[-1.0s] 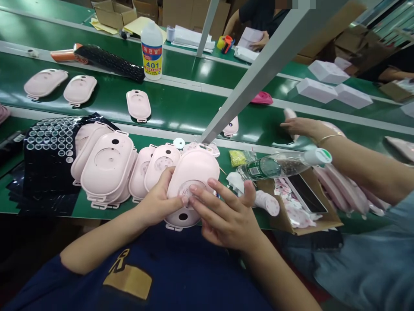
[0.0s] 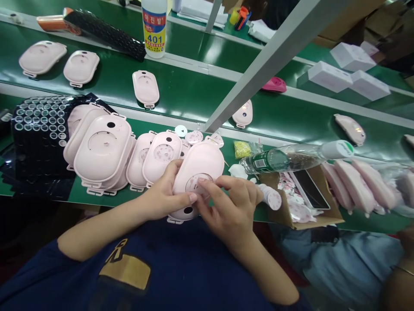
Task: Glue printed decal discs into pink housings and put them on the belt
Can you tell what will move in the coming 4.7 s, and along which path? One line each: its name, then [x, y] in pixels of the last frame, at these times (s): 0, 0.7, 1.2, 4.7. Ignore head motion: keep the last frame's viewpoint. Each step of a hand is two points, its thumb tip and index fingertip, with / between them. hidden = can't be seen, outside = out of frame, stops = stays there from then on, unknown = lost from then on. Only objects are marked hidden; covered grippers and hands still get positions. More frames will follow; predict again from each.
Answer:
pink oval housing: [197, 179] [194, 170] [198, 172] [207, 165]
round printed decal disc: [198, 186] [194, 181] [196, 185] [206, 172]
left hand: [199, 194]/[189, 164] [189, 184]/[183, 157] [192, 187]/[187, 157] [197, 171]/[187, 152]
right hand: [197, 188]/[200, 182] [204, 193]/[221, 168] [200, 186]/[231, 151] [277, 214]/[282, 211]

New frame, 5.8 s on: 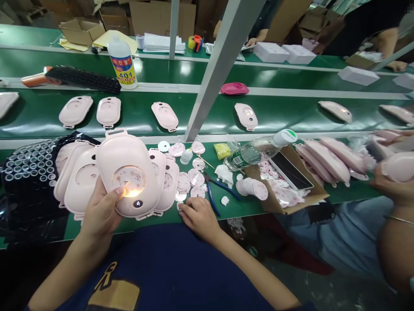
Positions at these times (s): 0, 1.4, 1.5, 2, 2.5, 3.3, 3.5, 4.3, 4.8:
pink oval housing: [128, 175] [156, 180] [156, 180] [155, 183] [157, 182] [127, 171] [126, 171] [138, 173] [150, 181]
round printed decal disc: [129, 181] hidden hidden hidden hidden [140, 192] [137, 191] [144, 188] [152, 189]
small clear glue bottle: [186, 156] [190, 208] [189, 209] [193, 213] [194, 214] [193, 155] [189, 156] stops
left hand: [127, 184]/[117, 165] [147, 212]/[143, 184] [147, 212]/[146, 187] [148, 216]/[140, 182] [150, 218]/[138, 185] [137, 199]/[125, 177] [136, 194]/[123, 175] [140, 190]/[130, 173] [146, 192]/[138, 172]
right hand: [182, 211]/[179, 208] [190, 208]/[183, 195] [191, 209]/[181, 194] [193, 212]/[186, 198] [194, 216]/[186, 200] [189, 162]/[191, 152] [186, 162]/[188, 149] [200, 195]/[198, 195] [201, 196]/[195, 194]

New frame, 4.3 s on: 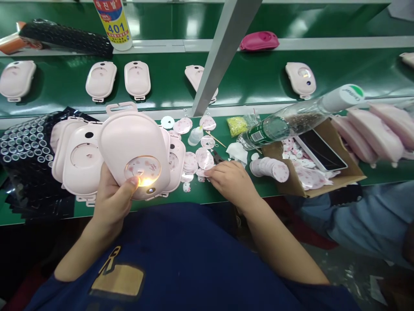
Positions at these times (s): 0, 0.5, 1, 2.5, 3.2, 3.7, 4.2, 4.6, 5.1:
pink oval housing: [135, 153] [150, 162] [130, 157] hidden [149, 167] [164, 179] [162, 177] [165, 178] [166, 176]
round printed decal disc: [143, 170] [153, 171] [130, 164] hidden [152, 171] [166, 184] [164, 183] [168, 184] [168, 182]
small white cartoon cat decal: hidden hidden hidden hidden [390, 132] [186, 187] [179, 190] [186, 187] [200, 177]
left hand: [138, 173]/[125, 153] [145, 175]/[136, 152] [130, 166]/[121, 154] unknown
right hand: [208, 176]/[205, 176] [209, 177]/[202, 175] [199, 189]/[195, 187] [297, 143]/[298, 142] [364, 139]/[367, 120] [186, 194]/[181, 177] [178, 199]/[177, 181] [185, 194]/[188, 172] [202, 185]/[201, 168]

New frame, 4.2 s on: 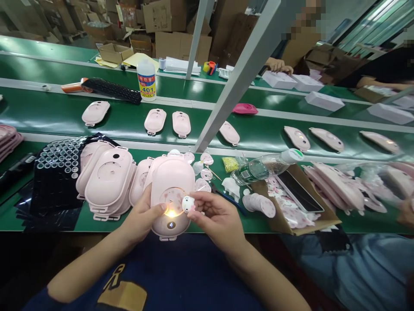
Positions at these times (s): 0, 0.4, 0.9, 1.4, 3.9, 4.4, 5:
small white cartoon cat decal: [188, 205] [195, 202] [205, 196] [213, 198] hidden hidden hidden
right hand: [187, 212]/[187, 197] [194, 207]/[197, 191] [207, 200]/[206, 190] [210, 201]/[211, 192] [285, 186]/[279, 184] [276, 190]/[274, 193] [250, 218]/[248, 210]

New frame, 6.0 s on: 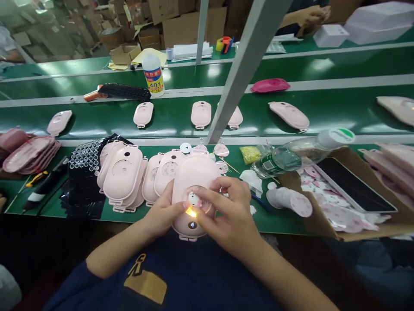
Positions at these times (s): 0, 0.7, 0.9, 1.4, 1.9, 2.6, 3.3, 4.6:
pink oval housing: [195, 194] [197, 189] [196, 191] [198, 191] [194, 191] [189, 185] [186, 179] [185, 183]
round printed decal disc: [196, 200] [196, 199] [195, 200] [198, 201] [198, 199] [190, 197] [188, 193] [190, 201]
small white cartoon cat decal: [194, 200] [193, 197] [193, 198] [198, 198] [196, 197] [188, 194] [184, 189] [188, 199]
left hand: [192, 200]/[190, 179] [198, 201]/[190, 178] [195, 201]/[189, 177] [193, 204]/[191, 179] [197, 208]/[190, 179] [187, 195]/[182, 173] [186, 191]/[178, 171] [188, 201]/[176, 173]
right hand: [200, 202]/[194, 193] [206, 202]/[197, 197] [202, 203]/[197, 201] [202, 207]/[199, 204] [200, 202]/[199, 202] [201, 203]/[212, 170] [197, 201]/[190, 186] [198, 201]/[197, 171]

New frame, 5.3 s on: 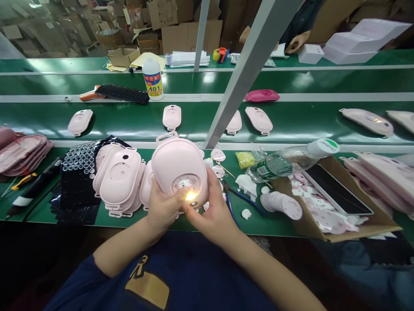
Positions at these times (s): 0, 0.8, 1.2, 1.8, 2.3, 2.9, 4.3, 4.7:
pink oval housing: [180, 172] [178, 174] [177, 173] [175, 175] [176, 175] [176, 176] [170, 117] [170, 117]
round printed decal disc: [186, 186] [185, 189] [183, 187] [181, 187] [182, 188] [182, 187] [169, 115] [169, 115]
left hand: [189, 185]/[177, 167] [187, 189]/[174, 169] [186, 189]/[172, 170] [189, 184]/[171, 166] [183, 190]/[170, 162] [184, 187]/[170, 163] [156, 109]/[146, 117] [154, 98]/[145, 108]
right hand: [185, 204]/[201, 165] [184, 207]/[200, 168] [183, 210]/[201, 168] [186, 204]/[197, 170] [187, 206]/[197, 172] [186, 207]/[200, 170] [269, 229]/[253, 218] [259, 230]/[239, 216]

